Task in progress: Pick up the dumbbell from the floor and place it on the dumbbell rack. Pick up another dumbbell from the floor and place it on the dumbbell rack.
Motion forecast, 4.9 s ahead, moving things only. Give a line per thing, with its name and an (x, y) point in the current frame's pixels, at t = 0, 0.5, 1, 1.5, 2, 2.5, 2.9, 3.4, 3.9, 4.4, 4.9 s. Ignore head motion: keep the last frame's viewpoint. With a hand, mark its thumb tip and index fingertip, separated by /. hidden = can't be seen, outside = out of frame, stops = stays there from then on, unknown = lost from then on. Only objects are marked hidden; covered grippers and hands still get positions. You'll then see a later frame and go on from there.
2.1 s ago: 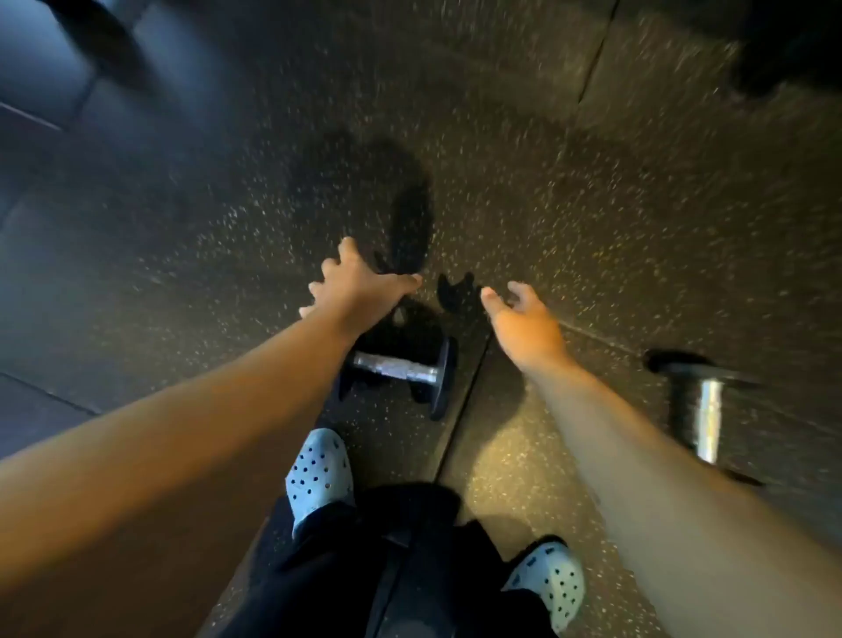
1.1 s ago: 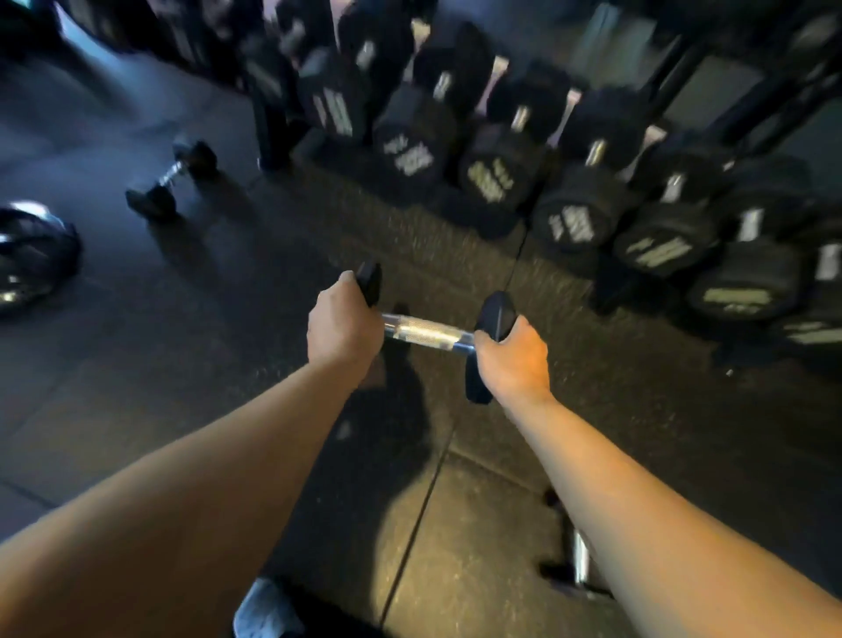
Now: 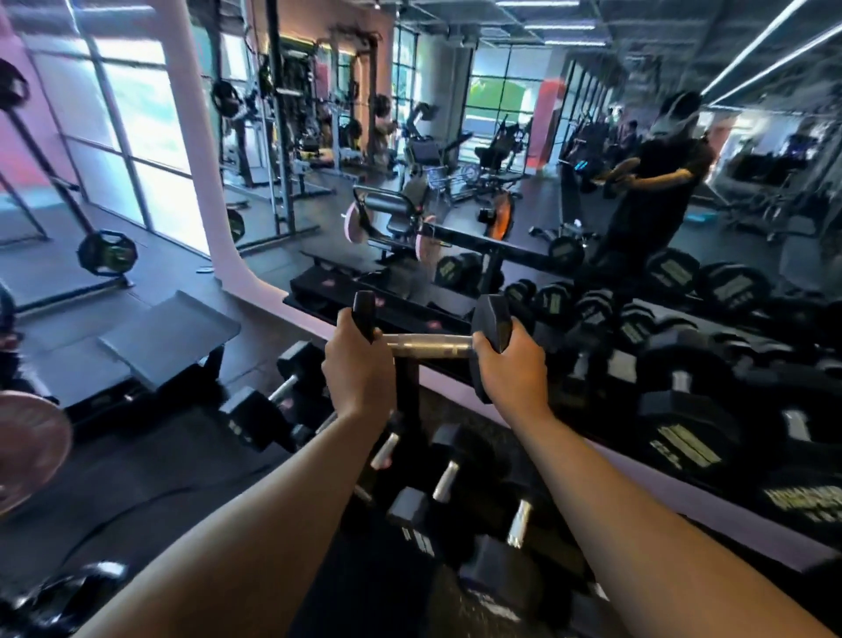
small black dumbbell with chrome handle: (428, 346) (391, 245) (357, 238) (325, 259) (325, 272) stops
left hand: (368, 323)/(363, 317) (356, 240)/(350, 234) (331, 237)/(323, 233) (311, 262)/(296, 261) (313, 275)/(299, 272) (321, 266)/(299, 268) (383, 231)/(368, 233) (595, 320)/(599, 324) outside unknown
right hand: (472, 321)/(481, 314) (421, 239)/(427, 234) (376, 227)/(378, 222) (340, 248)/(341, 243) (338, 258)/(340, 254) (343, 248)/(346, 246) (415, 226)/(417, 229) (641, 346)/(639, 360) unknown

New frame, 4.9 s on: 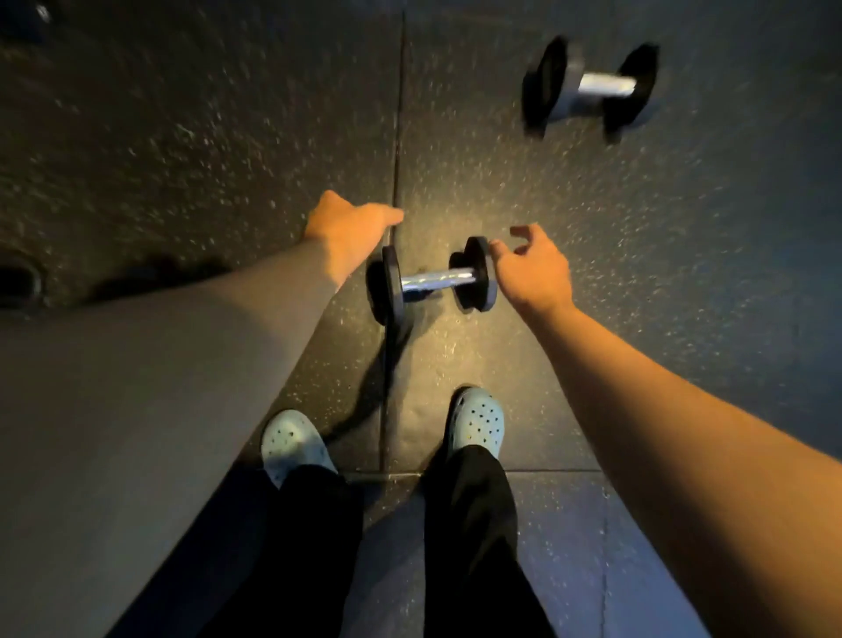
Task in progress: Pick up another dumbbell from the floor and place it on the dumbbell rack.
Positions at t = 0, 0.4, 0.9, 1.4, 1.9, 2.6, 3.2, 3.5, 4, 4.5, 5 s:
small black dumbbell with chrome handle: (437, 280) (436, 282) (436, 275) outside hidden hidden hidden hidden hidden hidden hidden
left hand: (399, 210)/(349, 207) (415, 257)/(376, 247) (393, 268)/(376, 256) outside unknown
right hand: (492, 239)/(508, 235) (470, 258)/(493, 240) (469, 254)/(477, 247) outside unknown

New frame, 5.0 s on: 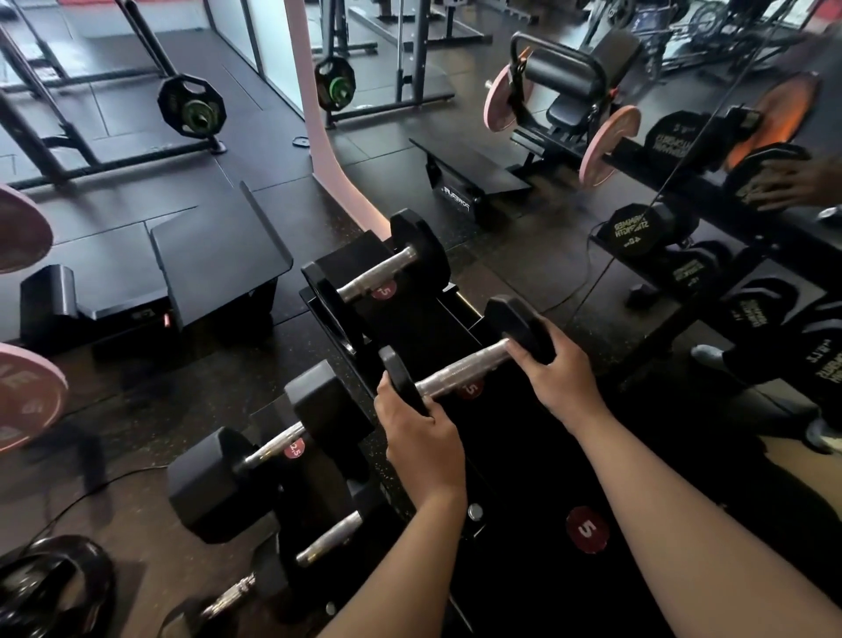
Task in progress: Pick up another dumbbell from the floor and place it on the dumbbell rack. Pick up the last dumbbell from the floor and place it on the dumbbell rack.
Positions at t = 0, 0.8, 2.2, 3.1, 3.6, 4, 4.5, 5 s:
left hand: (429, 393)/(388, 368) (451, 388)/(377, 367) unknown
right hand: (506, 344)/(512, 323) (529, 334)/(552, 307) unknown

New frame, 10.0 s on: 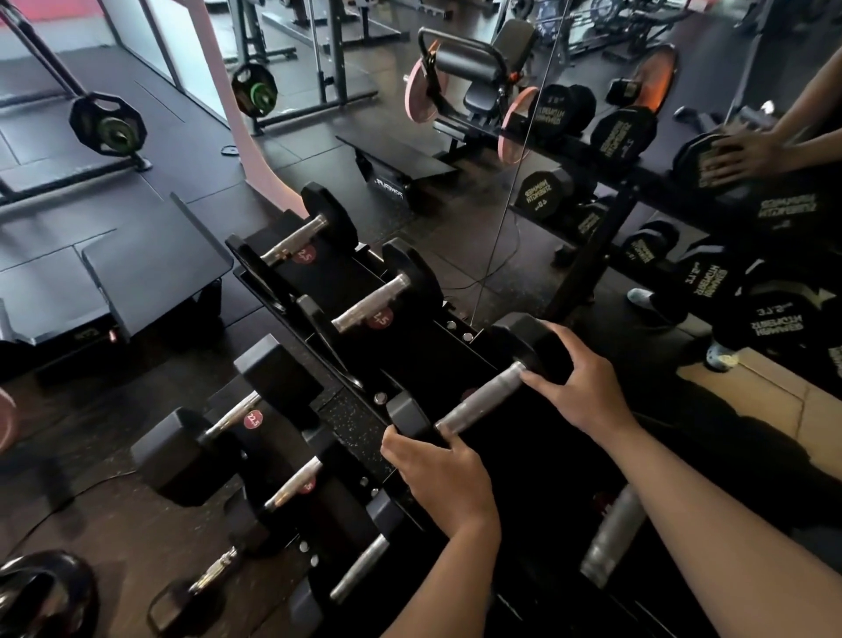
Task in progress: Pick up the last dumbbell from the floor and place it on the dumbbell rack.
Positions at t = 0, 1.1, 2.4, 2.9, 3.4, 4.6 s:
thicker black dumbbell with chrome handle: (479, 400) (484, 387) (462, 400) stops
left hand: (446, 421)/(400, 420) (450, 392)/(383, 387) (264, 203)/(207, 208) (260, 223)/(216, 217) (250, 240)/(245, 234) (343, 314)/(316, 283)
right hand: (523, 375)/(531, 326) (521, 327)/(538, 297) (344, 187)/(362, 167) (305, 197)/(323, 186) (309, 201)/(319, 202) (406, 277)/(405, 238)

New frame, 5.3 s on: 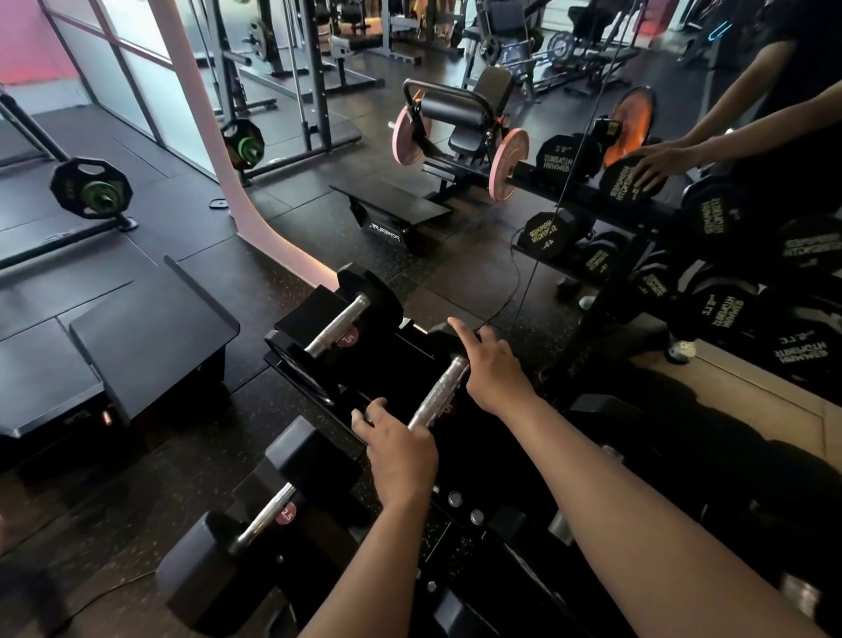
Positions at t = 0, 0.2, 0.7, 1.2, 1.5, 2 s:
thicker black dumbbell with chrome handle: (564, 522) (564, 522) (564, 522) (595, 498) (583, 503) (586, 506)
left hand: (414, 428)/(379, 400) (430, 411)/(352, 394) (556, 454)/(441, 437) (574, 528)/(541, 505) (560, 529)/(535, 519) (568, 519)/(516, 501)
right hand: (474, 371)/(453, 319) (466, 358)/(469, 309) (586, 405)/(598, 348) (630, 463)/(601, 399) (617, 455)/(582, 397) (593, 445)/(579, 394)

